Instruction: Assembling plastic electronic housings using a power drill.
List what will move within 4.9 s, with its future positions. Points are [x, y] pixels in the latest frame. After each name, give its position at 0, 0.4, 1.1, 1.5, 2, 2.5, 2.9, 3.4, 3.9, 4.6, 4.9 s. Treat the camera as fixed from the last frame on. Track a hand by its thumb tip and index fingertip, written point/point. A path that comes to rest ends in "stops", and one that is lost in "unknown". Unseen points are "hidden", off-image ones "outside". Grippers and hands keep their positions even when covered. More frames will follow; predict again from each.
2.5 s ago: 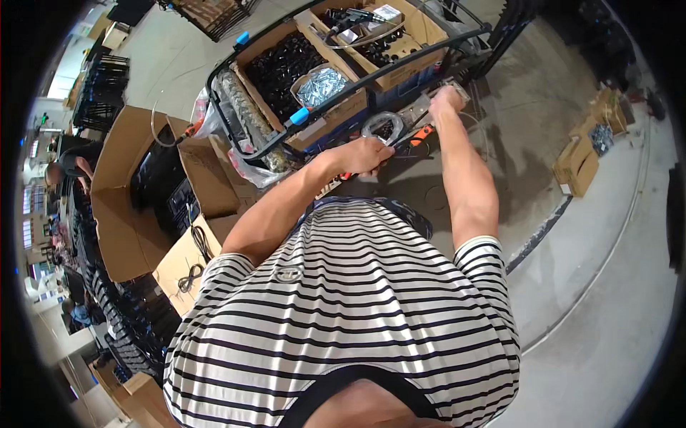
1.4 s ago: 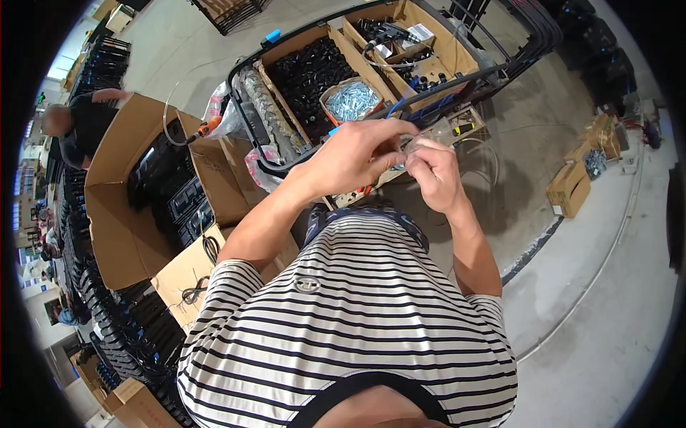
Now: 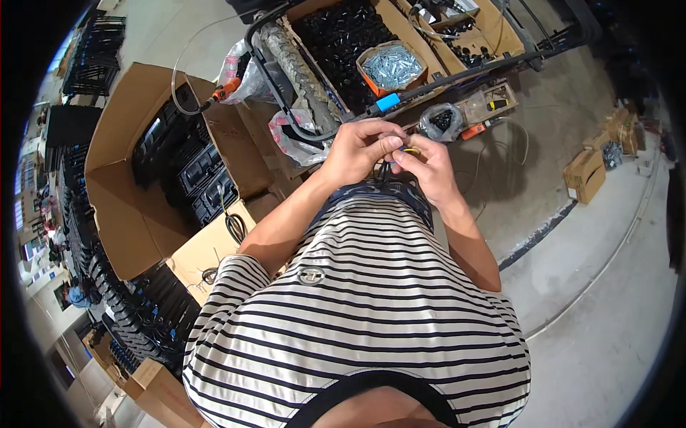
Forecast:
black power cord: [386, 167] [357, 169] [347, 168] [347, 168] [345, 166] [345, 166] [344, 162] [340, 165] [346, 167] [344, 167] [339, 166]
left hand: [399, 139]/[403, 138] [358, 153]/[361, 151] [334, 141]/[334, 128] [337, 140]/[336, 128] [337, 141]/[337, 128] [339, 135]/[341, 128] [336, 131]/[340, 129] [342, 128]/[342, 126] [346, 129]/[343, 128] [341, 124]/[338, 122] [343, 125]/[338, 122]
right hand: [398, 155]/[393, 149] [363, 159]/[361, 167] [348, 142]/[347, 149] [346, 143]/[345, 150] [343, 140]/[342, 149] [346, 137]/[344, 145] [348, 139]/[345, 145] [347, 138]/[346, 140] [356, 139]/[354, 138] [354, 146]/[357, 148] [348, 139]/[352, 141]

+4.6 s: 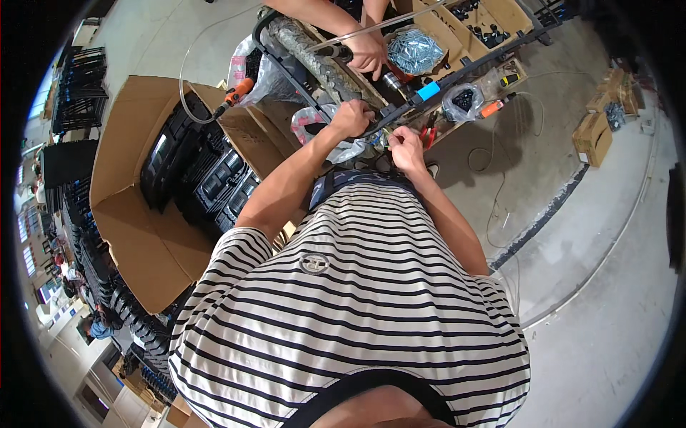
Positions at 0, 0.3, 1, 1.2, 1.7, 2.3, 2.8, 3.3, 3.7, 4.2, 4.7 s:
black power cord: [382, 158] [377, 158] [379, 159] [387, 158] [379, 142] [397, 150] [392, 134] [402, 138] [400, 141] [393, 151] [400, 155]
left hand: [373, 114]/[368, 113] [376, 115]/[368, 112] [365, 107]/[363, 106] [362, 103]/[358, 102] [326, 68]/[325, 68] [307, 52]/[304, 52] [388, 145]/[393, 153] [381, 130]/[390, 132] [382, 139]/[389, 140] [380, 149]/[382, 147] [386, 148]/[390, 146]
right hand: [389, 136]/[392, 137] [383, 129]/[386, 131] [373, 165]/[377, 160] [391, 183]/[397, 178] [407, 170]/[404, 158] [399, 155]/[393, 143] [394, 126]/[390, 118] [399, 142]/[397, 131] [456, 155]/[450, 149] [459, 105]/[457, 107] [449, 112]/[448, 109]

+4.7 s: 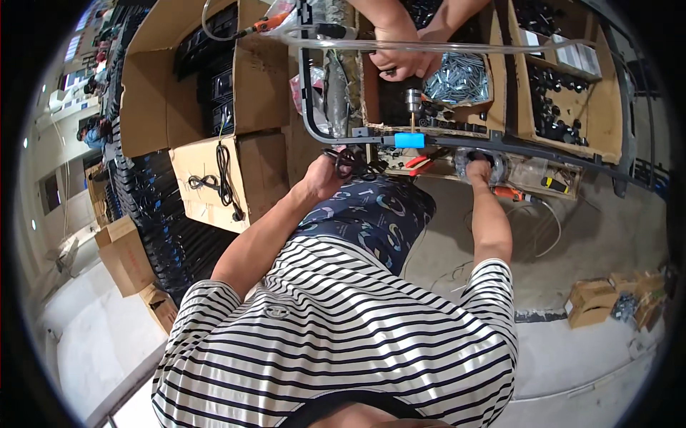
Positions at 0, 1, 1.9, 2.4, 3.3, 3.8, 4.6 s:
black power cord: [349, 163] [358, 166] [354, 185] [358, 188] [349, 186] [352, 181] [333, 171]
small black cord clip: hidden [476, 185] [359, 161] [359, 170] [351, 171] [353, 170] [330, 169]
left hand: [342, 148]/[346, 150] [349, 152]/[353, 156] [348, 170]/[348, 175] [353, 168]/[358, 166] [343, 170]/[350, 165] [346, 167]/[350, 162] [335, 170]/[343, 173]
right hand: [471, 161]/[473, 158] [472, 182]/[473, 179] [357, 164]/[361, 160] [352, 180]/[358, 175] [353, 178]/[355, 174] [352, 175]/[362, 172] [426, 166]/[435, 166]

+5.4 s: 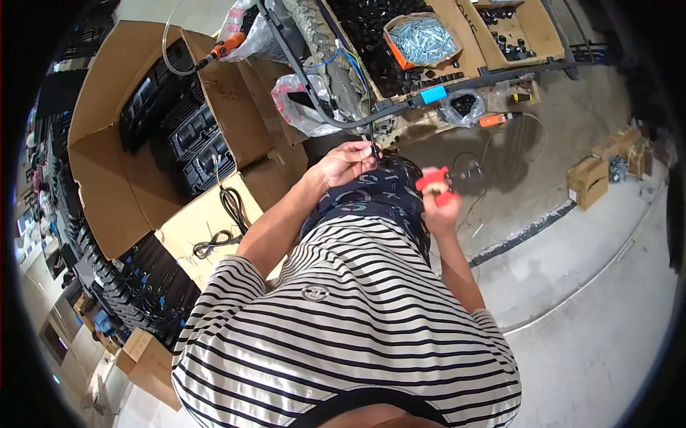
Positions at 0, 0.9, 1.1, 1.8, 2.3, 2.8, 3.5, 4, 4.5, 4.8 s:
black power cord: [377, 156] [384, 164] [386, 161] [383, 164] [370, 162] [365, 153] [362, 138] stops
red-handled pliers: [439, 182] [404, 173] [403, 170] [399, 176] [395, 173] [388, 153] [392, 141] stops
small black cord clip: [375, 152] [384, 152] [386, 149] [386, 148] [381, 142] [372, 127] hidden hidden hidden hidden
left hand: [369, 147]/[379, 147] [377, 145]/[379, 143] [379, 144]/[380, 141] [380, 140]/[382, 135] [364, 135]/[363, 130] [361, 130]/[360, 119] [367, 121]/[357, 112] [373, 128]/[353, 113] [373, 127]/[355, 109] [367, 127]/[357, 114]
right hand: [424, 185]/[424, 183] [409, 194]/[414, 178] [407, 193]/[414, 175] [406, 200]/[419, 165] [399, 197]/[415, 160] [395, 176]/[411, 143] [398, 161]/[397, 140] [396, 154]/[388, 146] [401, 155]/[389, 149] [399, 162]/[384, 154]

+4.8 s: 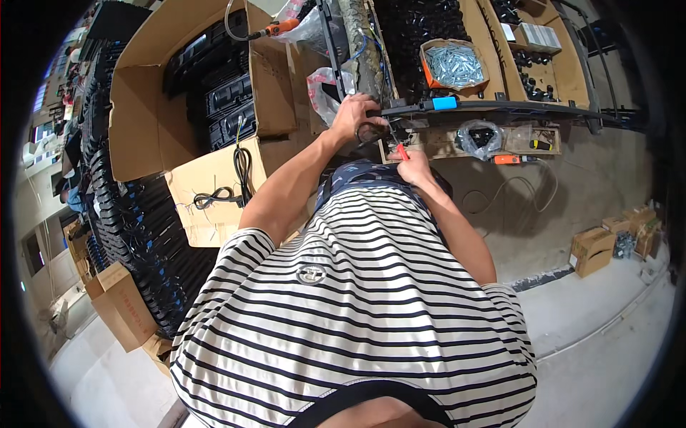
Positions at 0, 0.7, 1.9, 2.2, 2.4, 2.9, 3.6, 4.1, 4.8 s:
red-handled pliers: [400, 146] [427, 148] [444, 155] stops
orange pneumatic screwdriver: [507, 159] [507, 159] [507, 159] [507, 159] [507, 159] [502, 160] [521, 192] [523, 177] [525, 132]
black vented plastic cover: hidden [210, 48] [201, 60] [216, 50] [198, 65] [275, 68] [358, 49] [345, 34] [345, 34]
left hand: [382, 128]/[376, 115] [363, 119]/[369, 107] [226, 57]/[232, 58] [202, 51]/[205, 50] [179, 79]/[186, 77] [256, 46]/[247, 29] [366, 25]/[353, 12] [354, 111]/[354, 107] [367, 113]/[368, 114]
right hand: [404, 168]/[392, 159] [420, 161]/[413, 157] [466, 209]/[463, 209] [449, 214]/[447, 214] [468, 197]/[466, 197] [502, 154]/[496, 158] [530, 182]/[524, 179] [537, 169]/[532, 170] [532, 116]/[535, 118]

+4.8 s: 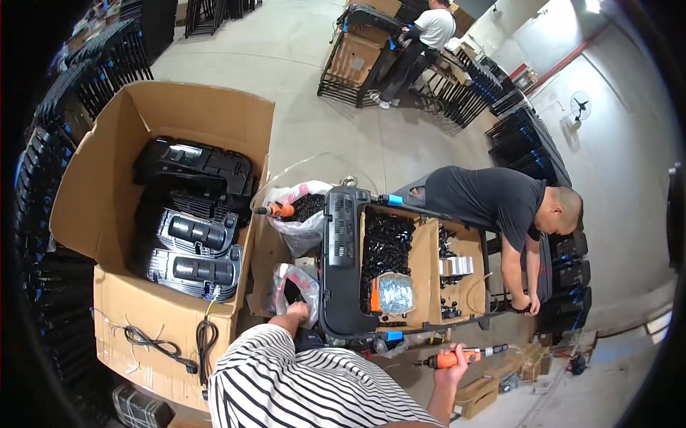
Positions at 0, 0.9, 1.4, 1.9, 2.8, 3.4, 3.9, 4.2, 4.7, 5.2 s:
orange pneumatic screwdriver: [452, 358] [459, 323] [428, 307] [416, 285] [412, 260] [389, 254] [366, 249] [357, 249] [354, 249] [377, 255]
small black screw: hidden [327, 290] [361, 303] [356, 286] [352, 255] [341, 252] [327, 250] hidden hidden hidden
small black screw: hidden hidden hidden hidden hidden hidden hidden hidden [299, 279] [317, 265]
left hand: [302, 309]/[302, 309] [322, 289]/[327, 297] [352, 299]/[359, 301] [346, 282]/[351, 284] [334, 271]/[321, 249] [337, 274]/[323, 251] [336, 275]/[323, 252] [336, 275]/[324, 253] [298, 278]/[304, 278] [313, 264]/[319, 269]
right hand: [458, 349]/[459, 349] [463, 318]/[459, 313] [430, 303]/[427, 295] [423, 271]/[416, 268] [416, 240]/[407, 240] [387, 236]/[384, 234] [355, 236]/[357, 233] [342, 239]/[346, 235] [340, 240]/[345, 235] [365, 240]/[365, 238]

